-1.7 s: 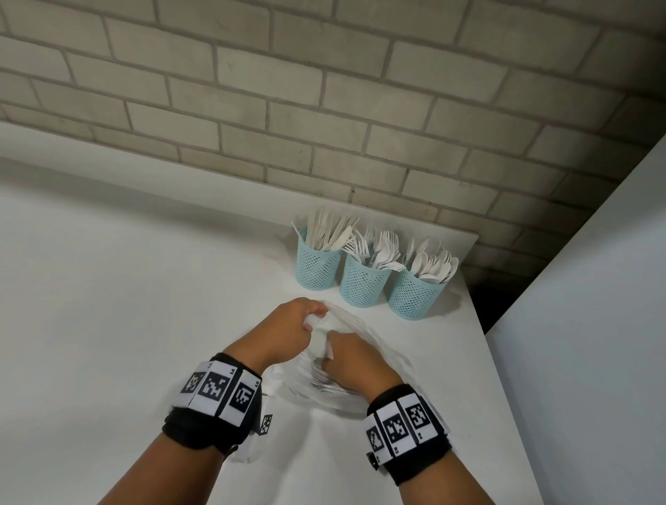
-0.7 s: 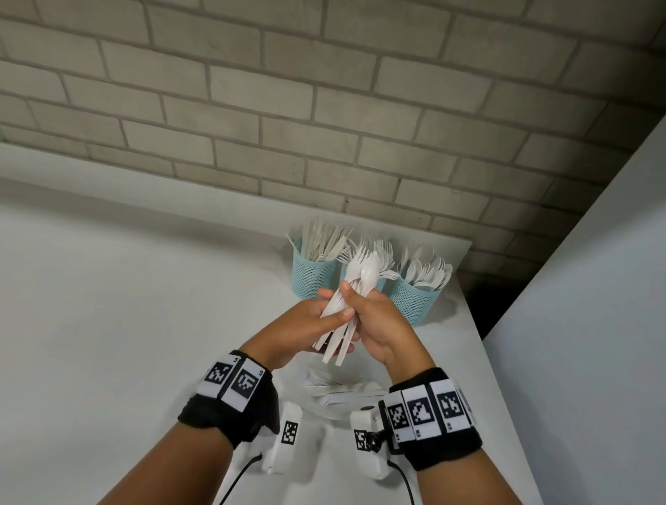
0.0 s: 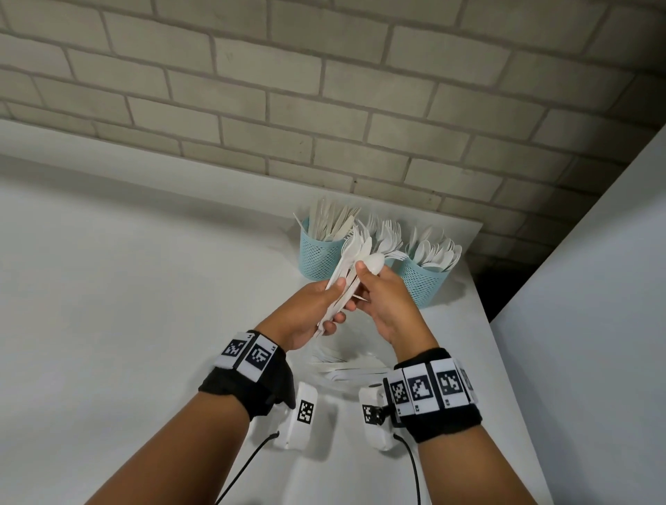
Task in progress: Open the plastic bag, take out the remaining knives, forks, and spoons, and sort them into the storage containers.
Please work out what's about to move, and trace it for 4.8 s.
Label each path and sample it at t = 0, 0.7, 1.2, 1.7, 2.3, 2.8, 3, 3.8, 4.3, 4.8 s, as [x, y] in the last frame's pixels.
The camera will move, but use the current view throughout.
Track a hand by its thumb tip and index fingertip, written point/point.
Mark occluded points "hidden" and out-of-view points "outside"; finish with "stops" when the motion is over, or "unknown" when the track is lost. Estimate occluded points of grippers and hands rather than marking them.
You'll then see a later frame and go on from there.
bunch of mixed white plastic cutlery: [344, 277] [338, 283] [343, 283] [345, 292] [346, 280] [350, 268] [348, 268] [341, 275] [302, 266] [312, 259]
white plastic spoons: hidden [378, 291] [378, 304] [385, 295] [433, 251] [476, 215] [459, 223] hidden hidden hidden
white plastic knife: hidden hidden hidden hidden hidden hidden hidden [349, 275] [354, 199] hidden
left hand: [346, 276]/[359, 287] [342, 292]/[354, 295] [334, 271]/[358, 314] [341, 277]/[364, 311] [344, 271]/[363, 300] [349, 263]/[366, 282] [345, 264]/[365, 283] [340, 268]/[357, 280] [307, 263]/[323, 264] [309, 262]/[325, 263]
right hand: [358, 261]/[349, 260] [391, 259]/[391, 250] [391, 243]/[372, 254] [379, 244]/[377, 252] [453, 220]/[451, 222] [500, 186]/[499, 187] [459, 194]/[457, 210] [355, 240]/[356, 230] [382, 173]/[375, 169] [332, 192]/[330, 193]

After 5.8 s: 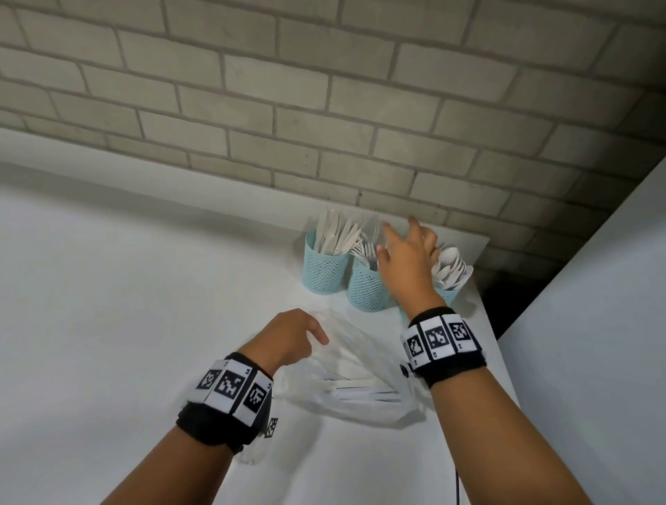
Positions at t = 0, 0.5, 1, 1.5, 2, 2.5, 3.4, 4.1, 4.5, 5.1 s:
translucent white plastic bag: [352, 375] [334, 393] [333, 396] [337, 396] [345, 395] stops
bunch of white plastic forks: hidden hidden hidden [332, 361] [372, 306] [357, 295] [302, 273] [305, 276] [328, 285] [356, 291]
white plastic knife: hidden hidden hidden hidden [384, 318] [373, 315] [371, 218] hidden hidden hidden
left hand: [304, 345]/[327, 340] [303, 359]/[322, 325] [300, 372]/[336, 336] [295, 373]/[331, 333] [350, 350]/[352, 323] [365, 304]/[374, 317] [307, 273]/[322, 278] [308, 277]/[316, 272] [333, 285]/[342, 282] [354, 295]/[359, 316]
right hand: [384, 247]/[380, 229] [339, 358]/[329, 357] [326, 395]/[328, 366] [336, 375]/[334, 377] [366, 288]/[360, 293] [365, 274]/[349, 282] [374, 197]/[382, 192] [340, 215]/[345, 206] [325, 268]/[344, 244] [350, 272]/[346, 262]

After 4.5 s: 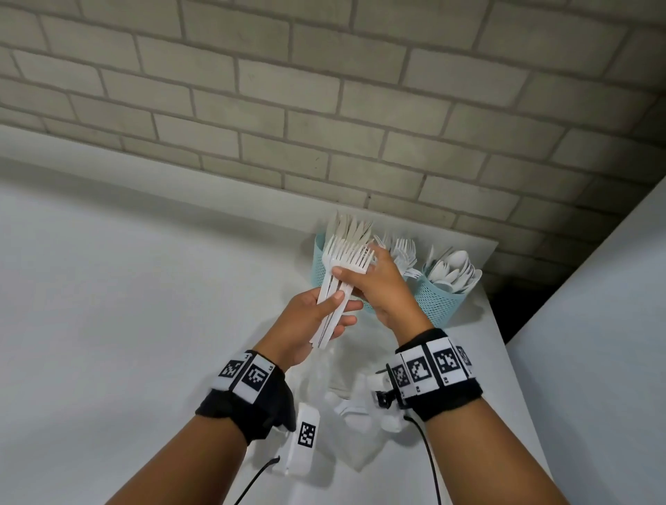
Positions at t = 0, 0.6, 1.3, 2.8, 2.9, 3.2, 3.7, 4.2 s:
translucent white plastic bag: [354, 406] [354, 406] [360, 377] [340, 388] [338, 387] [344, 385] [341, 393] [339, 384]
bunch of white plastic forks: [338, 286] [366, 293] [414, 246] hidden hidden hidden hidden hidden
left hand: [343, 287]/[353, 284] [364, 297]/[368, 318] [320, 333]/[342, 334] [296, 402]/[327, 325] [311, 403]/[327, 324] [323, 400]/[342, 328] [314, 382]/[342, 323] [303, 372]/[330, 320]
right hand: [335, 270]/[354, 247] [360, 274]/[356, 264] [423, 220]/[421, 219] [349, 407]/[340, 374] [346, 413]/[341, 375] [341, 394]/[342, 371] [331, 379]/[344, 376] [339, 384]/[340, 381]

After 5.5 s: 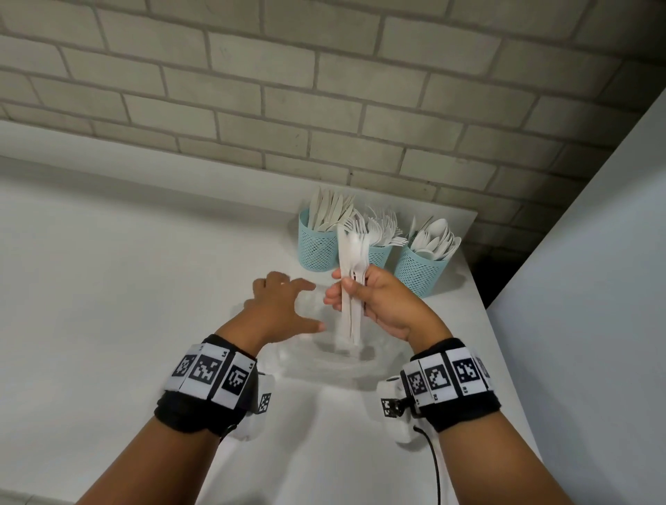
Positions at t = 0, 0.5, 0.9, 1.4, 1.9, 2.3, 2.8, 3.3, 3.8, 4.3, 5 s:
few white plastic forks: [353, 281] [355, 274] [356, 273] [360, 268] [411, 203] [382, 208] hidden hidden hidden hidden hidden
white plastic spoon: hidden [354, 253] [350, 258] [347, 258] [335, 247] [329, 239] [335, 246] [335, 256] [415, 218] [440, 226] hidden
white plastic knife: hidden [341, 251] [325, 284] [332, 282] [322, 265] [317, 258] [319, 270] [320, 278] [330, 276] [333, 272] [330, 258]
left hand: [326, 324]/[314, 284] [352, 270]/[358, 281] [342, 270]/[356, 279] [350, 270]/[358, 276] [332, 255]/[346, 264] [325, 250]/[340, 260] [329, 256]/[344, 259] [333, 257]/[345, 255] [341, 250]/[359, 257] [333, 243]/[347, 231] [325, 238]/[316, 227]
right hand: [342, 281]/[334, 278] [345, 243]/[331, 243] [344, 248]/[330, 245] [357, 241]/[345, 248] [422, 185]/[419, 177] [378, 198]/[377, 198] [380, 207]/[377, 198] [327, 219]/[330, 236] [450, 176]/[446, 176] [444, 214]/[447, 212] [347, 253]/[345, 254]

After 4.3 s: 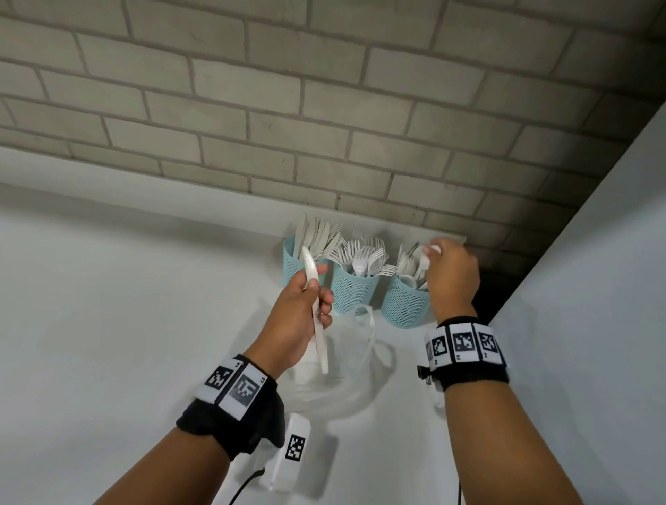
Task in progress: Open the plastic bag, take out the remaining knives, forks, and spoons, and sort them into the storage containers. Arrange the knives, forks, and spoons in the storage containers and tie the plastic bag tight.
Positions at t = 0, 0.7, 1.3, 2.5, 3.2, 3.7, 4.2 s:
translucent white plastic bag: [331, 370] [331, 370] [331, 370] [307, 388] [299, 372] [291, 371] [294, 365]
white plastic knife: [316, 309] [314, 294] [338, 219] hidden hidden hidden hidden
white plastic knife: hidden hidden hidden hidden hidden [298, 368] [331, 319]
left hand: [316, 278]/[331, 266] [308, 274]/[299, 261] [310, 305]/[299, 296] [278, 380]/[284, 321] [258, 401]/[272, 314] [242, 395]/[267, 315] [255, 378]/[264, 330]
right hand: [432, 244]/[435, 241] [331, 289]/[329, 290] [332, 214]/[326, 220] [298, 356]/[290, 348] [296, 383]/[296, 356] [329, 372]/[321, 384] [323, 325]/[309, 341]

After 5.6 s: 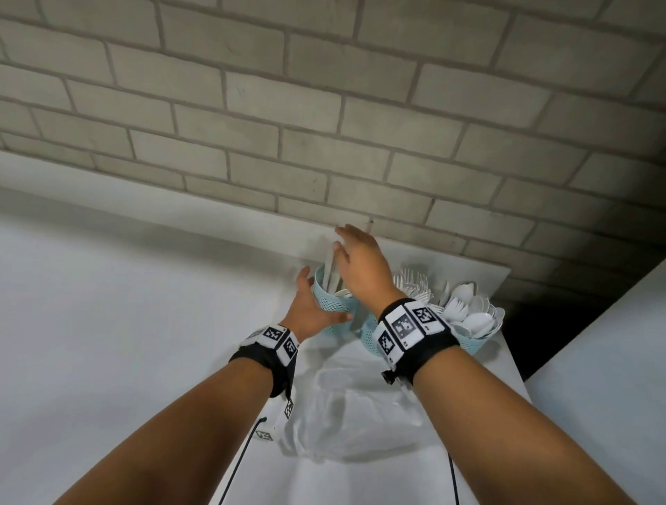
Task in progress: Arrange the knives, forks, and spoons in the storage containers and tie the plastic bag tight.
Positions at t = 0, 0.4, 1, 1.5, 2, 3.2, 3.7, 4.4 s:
teal mesh knife cup: [332, 304] [332, 306] [307, 315] [325, 316] hidden [326, 316] [318, 302] [315, 296]
bunch of white plastic knives: [336, 275] [338, 271] [308, 273] [313, 271] [318, 265] [314, 268] [333, 261] [327, 255]
left hand: [353, 320]/[307, 268] [357, 315]/[325, 272] [328, 306]/[303, 285] [342, 326]/[315, 285] [334, 308]/[311, 281] [345, 313]/[313, 283] [342, 316]/[311, 281] [335, 309]/[308, 275]
right hand: [337, 242]/[338, 228] [327, 257]/[328, 251] [294, 302]/[349, 248] [298, 274]/[305, 247] [297, 275]/[317, 237] [298, 274]/[319, 232] [312, 261]/[324, 247] [317, 258]/[334, 250]

